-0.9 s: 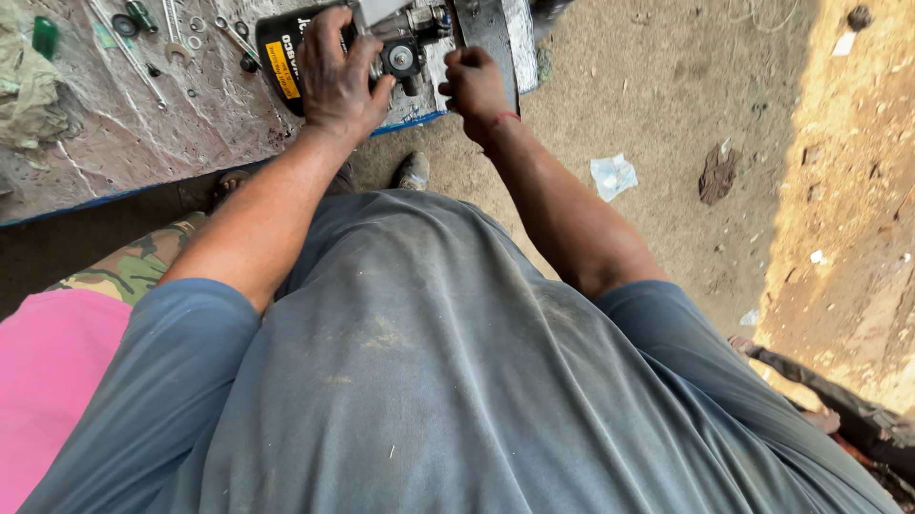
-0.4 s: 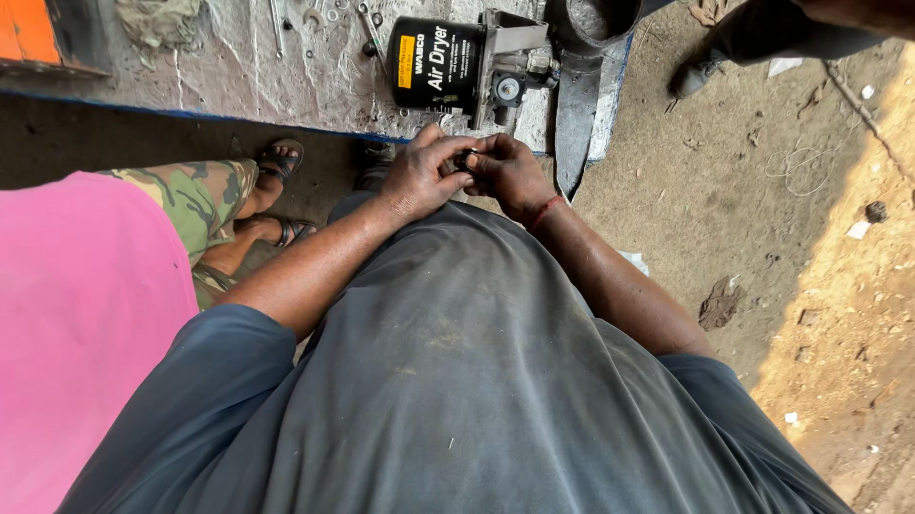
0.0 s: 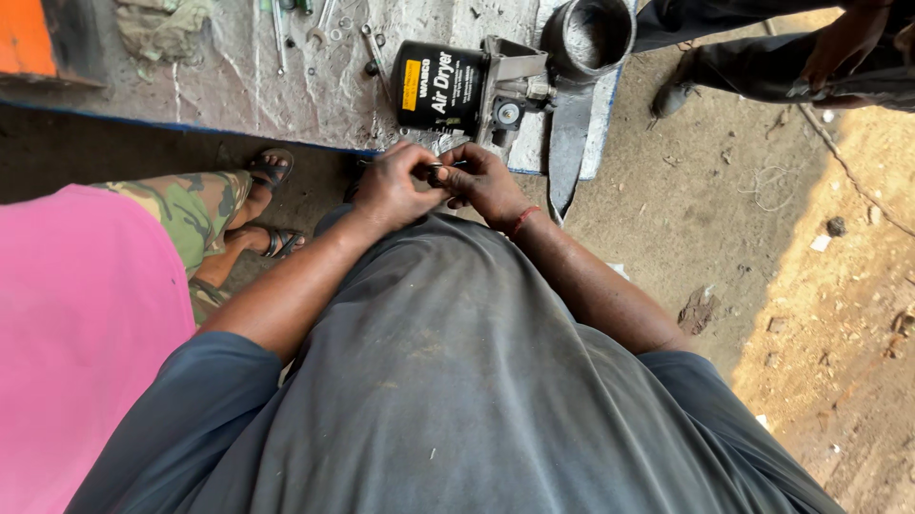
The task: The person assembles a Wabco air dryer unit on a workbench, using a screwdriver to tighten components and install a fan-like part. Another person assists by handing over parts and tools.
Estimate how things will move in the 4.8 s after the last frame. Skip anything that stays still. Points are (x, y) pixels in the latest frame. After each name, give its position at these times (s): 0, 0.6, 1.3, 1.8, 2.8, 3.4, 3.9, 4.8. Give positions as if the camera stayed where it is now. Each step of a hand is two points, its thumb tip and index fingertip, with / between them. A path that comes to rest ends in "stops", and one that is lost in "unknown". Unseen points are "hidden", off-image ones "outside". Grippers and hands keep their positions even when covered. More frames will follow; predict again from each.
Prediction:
small black coil spring: (429, 174) (340, 100) (280, 227) (360, 85) (599, 110) (592, 115) hidden hidden
flanged metal valve cover: hidden hidden hidden outside (600, 98) (590, 114) (575, 138) (561, 113)
left hand: (443, 186)/(430, 163) (353, 117)/(333, 92) (297, 235)/(269, 228) (386, 107)/(361, 70) (590, 140)/(592, 103) (599, 117)/(588, 108) (536, 74)/(532, 69) (386, 104)/(377, 99)
right hand: (443, 170)/(445, 166) (523, 61)/(521, 64) outside (645, 20)/outside (612, 125)/(613, 81) (605, 135)/(607, 92) (589, 156)/(588, 123) (555, 126)/(577, 111)

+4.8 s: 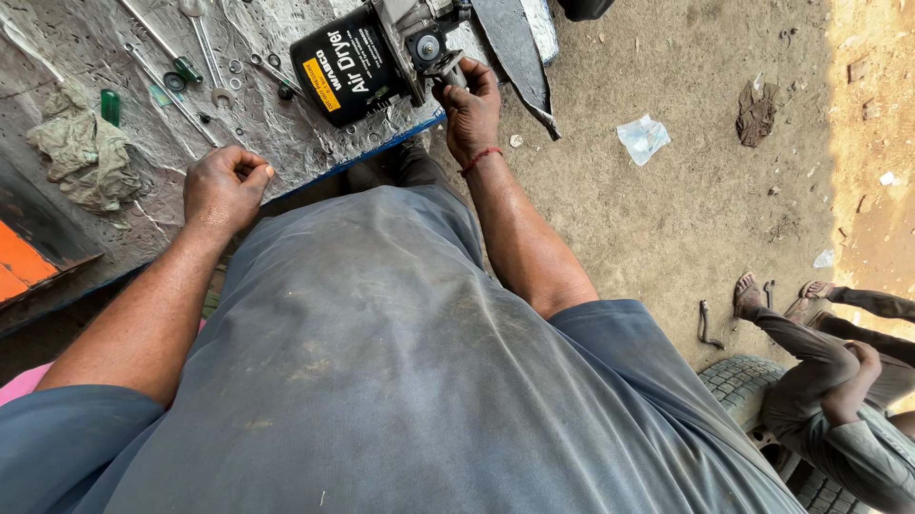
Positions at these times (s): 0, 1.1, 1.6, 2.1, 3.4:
flanged metal valve cover: (448, 73) (446, 62) (421, 69) (417, 97) (387, 120)
left hand: (270, 170)/(261, 170) (267, 180)/(259, 181) (225, 151)/(218, 157) (247, 140)/(237, 145) (376, 139)/(364, 110)
right hand: (449, 89)/(463, 60) (420, 64)/(452, 45) (401, 86)/(436, 47) (409, 109)/(428, 91) (386, 98)/(397, 108)

